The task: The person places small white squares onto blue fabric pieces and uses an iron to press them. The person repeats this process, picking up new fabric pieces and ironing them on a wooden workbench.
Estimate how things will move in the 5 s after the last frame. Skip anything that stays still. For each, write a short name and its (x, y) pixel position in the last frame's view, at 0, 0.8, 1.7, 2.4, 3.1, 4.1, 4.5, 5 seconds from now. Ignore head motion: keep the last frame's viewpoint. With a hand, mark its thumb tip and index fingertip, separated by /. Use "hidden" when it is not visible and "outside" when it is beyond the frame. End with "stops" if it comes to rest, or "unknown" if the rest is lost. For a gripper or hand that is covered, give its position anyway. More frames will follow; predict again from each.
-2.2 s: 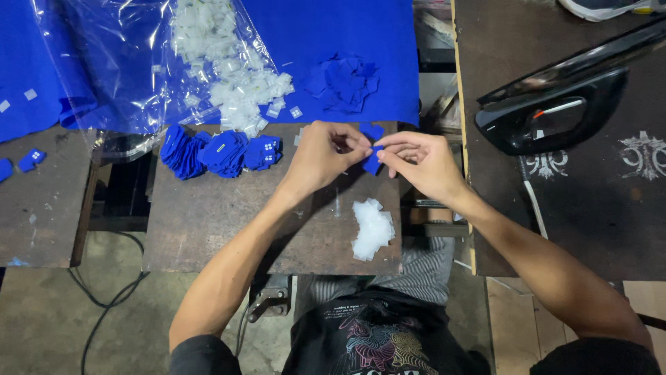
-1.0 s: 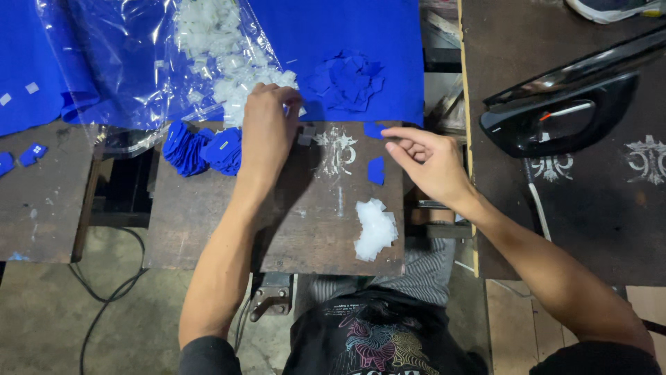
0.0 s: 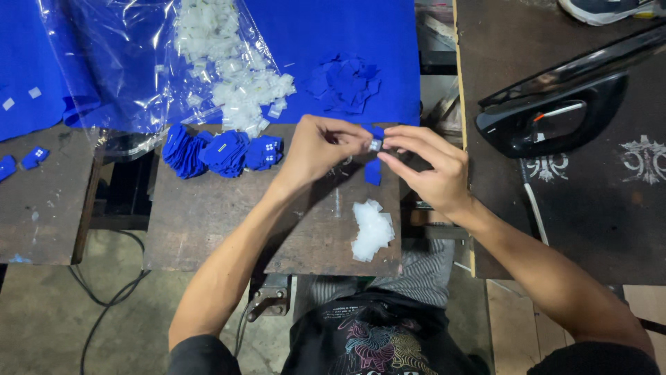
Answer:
black clothes iron: (562, 105) (562, 105) (562, 105) (562, 105) (558, 106) (458, 171) (452, 171) (452, 171)
small white transfer square: (376, 146) (371, 166) stops
left hand: (366, 146)/(374, 133) (355, 169)/(356, 158) (357, 179)/(351, 168) (358, 181)/(349, 169) (363, 184)/(335, 173) (363, 182)/(320, 165) stops
right hand: (379, 150)/(382, 140) (372, 165)/(373, 164) (371, 169)/(371, 163) (386, 143)/(377, 122) (577, 120)/(596, 119) (451, 170)/(433, 138) (444, 170)/(425, 141) (442, 167)/(428, 141)

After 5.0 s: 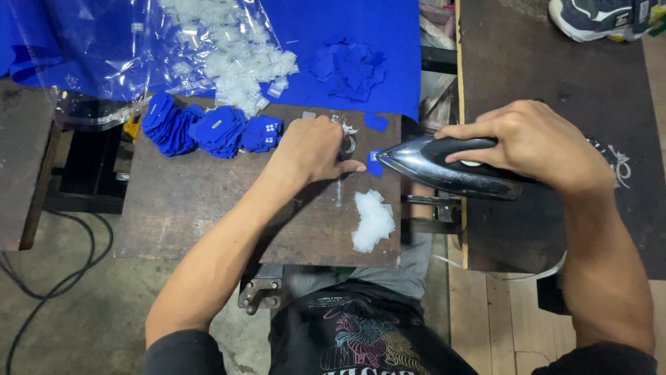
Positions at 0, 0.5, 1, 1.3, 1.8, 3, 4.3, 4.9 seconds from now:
black clothes iron: (459, 165) (458, 164) (458, 167) (457, 166) (459, 164) (455, 161) (459, 166) (543, 73)
left hand: (366, 171)/(323, 150) (366, 171)/(324, 148) (366, 171)/(321, 152) (365, 170)/(319, 153) (366, 171)/(319, 154) (365, 170)/(319, 152) (365, 169)/(319, 153) (363, 169)/(342, 156)
right hand: (456, 159)/(441, 132) (453, 158)/(441, 134) (455, 162)/(441, 138) (454, 161)/(439, 136) (456, 160)/(441, 137) (455, 160)/(438, 133) (461, 164)/(442, 134) (575, 50)/(614, 33)

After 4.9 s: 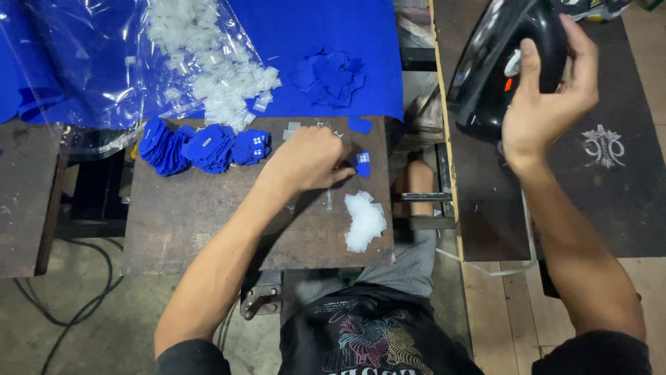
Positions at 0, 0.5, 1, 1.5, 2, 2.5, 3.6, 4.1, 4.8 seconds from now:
black clothes iron: (505, 65) (518, 80) (525, 90) stops
small blue fabric piece: (363, 165) (365, 164) (373, 147) (379, 132) (378, 132) (373, 128) (277, 136) (255, 142) (255, 142)
small white transfer square: (363, 158) (365, 158) (371, 141) (378, 124) (376, 125) (373, 125) (361, 197) hidden hidden
left hand: (350, 173)/(328, 162) (353, 172)/(345, 173) (357, 154)/(347, 155) (370, 146)/(364, 146) (372, 132)/(373, 124) (372, 128)/(375, 122) (268, 127)/(275, 129) (248, 139)/(245, 138) (280, 120)/(280, 113)
right hand: (529, 40)/(561, 20) (546, 79)/(563, 79) (581, 121)/(625, 116) (383, 131)/(398, 101) (378, 129)/(388, 120) (379, 131)/(378, 121) (363, 196)/(368, 199) (362, 184)/(374, 190) (372, 135)/(365, 131)

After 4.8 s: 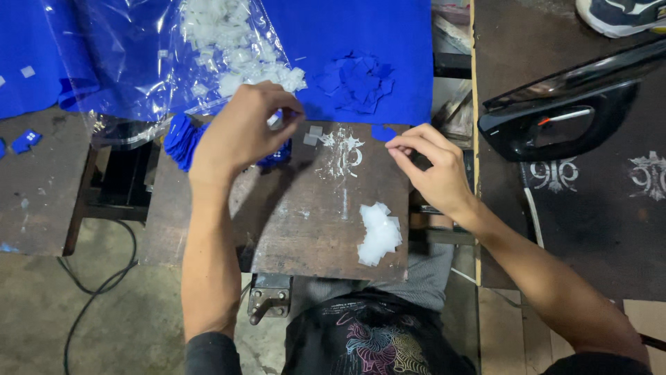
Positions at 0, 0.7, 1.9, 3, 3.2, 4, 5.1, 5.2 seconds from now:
small blue fabric piece: (383, 133) (383, 133) (384, 173) stops
small white transfer square: hidden hidden hidden hidden hidden (285, 93) (392, 150) (390, 160)
left hand: (300, 127)/(301, 119) (382, 140)/(381, 140) (380, 167)/(378, 167) (285, 89)/(292, 91) (301, 90)/(301, 83) (289, 90)/(293, 90) (384, 157)/(387, 145) (378, 163)/(379, 145)
right hand: (394, 148)/(387, 143) (395, 139)/(395, 137) (390, 164)/(387, 157) (396, 148)/(388, 144) (396, 149)/(388, 143) (396, 150)/(387, 145) (395, 157)/(394, 157) (391, 164)/(391, 162)

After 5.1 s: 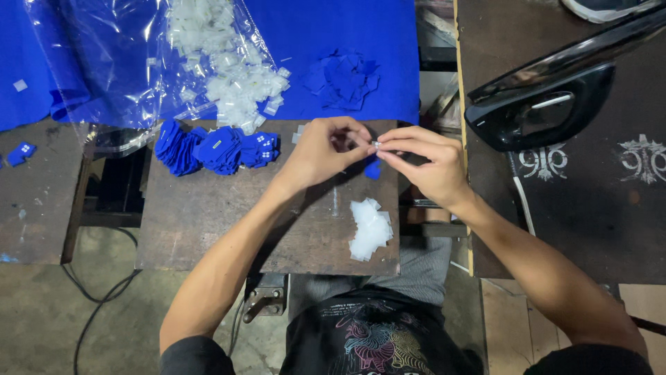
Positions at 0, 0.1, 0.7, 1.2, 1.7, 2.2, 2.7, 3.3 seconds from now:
small white transfer square: (376, 145) (373, 155) (370, 161) stops
left hand: (369, 152)/(371, 140) (364, 159)/(364, 141) (362, 176)/(356, 150) stops
right hand: (378, 151)/(376, 151) (375, 158)/(374, 157) (372, 165)/(370, 159) (372, 164)/(369, 153) (372, 163)/(369, 154) stops

